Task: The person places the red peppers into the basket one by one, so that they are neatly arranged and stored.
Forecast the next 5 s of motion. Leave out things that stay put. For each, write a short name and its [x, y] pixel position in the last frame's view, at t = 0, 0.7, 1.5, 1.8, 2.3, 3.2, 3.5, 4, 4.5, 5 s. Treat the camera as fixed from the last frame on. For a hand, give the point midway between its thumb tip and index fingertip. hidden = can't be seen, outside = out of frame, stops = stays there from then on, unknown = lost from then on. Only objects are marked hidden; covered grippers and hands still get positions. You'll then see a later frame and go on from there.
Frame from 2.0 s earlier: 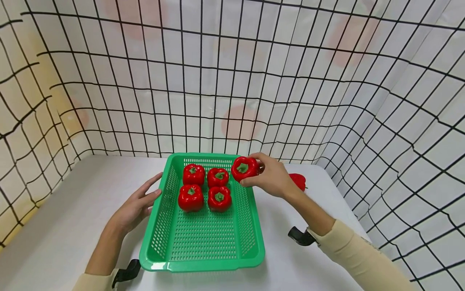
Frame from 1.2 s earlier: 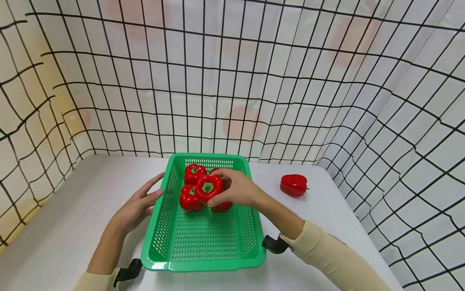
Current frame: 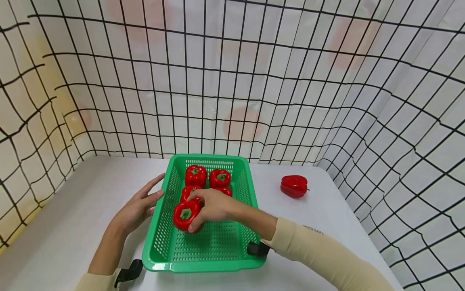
red bell pepper: [187, 216] [186, 224] [187, 227] [185, 228] [186, 229] stops
right hand: [190, 216] [191, 224] [192, 227] [191, 228] [192, 228] [191, 227] [192, 227] [192, 227] [196, 213] [209, 187]

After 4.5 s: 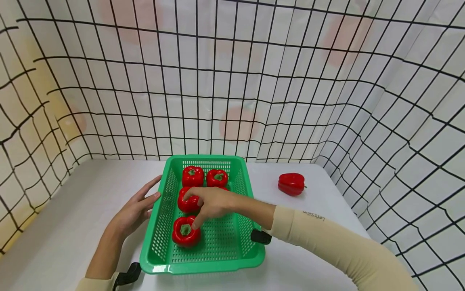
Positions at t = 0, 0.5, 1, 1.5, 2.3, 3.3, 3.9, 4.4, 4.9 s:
right hand: [193, 214] [205, 187] [235, 164] [267, 156] [300, 163] [304, 176] [302, 181] stops

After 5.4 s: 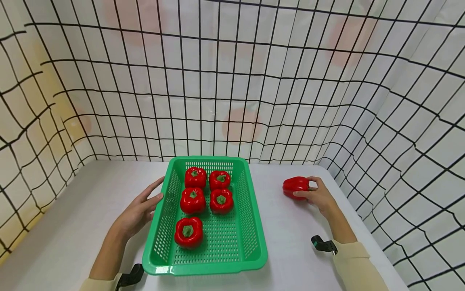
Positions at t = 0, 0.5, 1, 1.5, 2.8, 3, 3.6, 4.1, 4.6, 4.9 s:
red bell pepper: [296, 188] [295, 188] [290, 187] [289, 188] [282, 187] [281, 183] [279, 173] [263, 171] [244, 186] [232, 200]
right hand: [305, 185] [301, 183] [295, 181] [290, 183] [286, 182] [285, 179] [285, 169] [268, 168] [248, 181] [236, 196]

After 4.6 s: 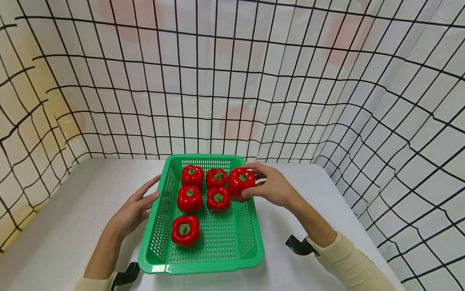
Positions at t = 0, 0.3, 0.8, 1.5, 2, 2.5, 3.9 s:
red bell pepper: [241, 184] [229, 198] [219, 218] [218, 223] stops
right hand: [245, 179] [233, 195] [223, 212] [221, 220] [218, 221] [220, 222] [243, 192]

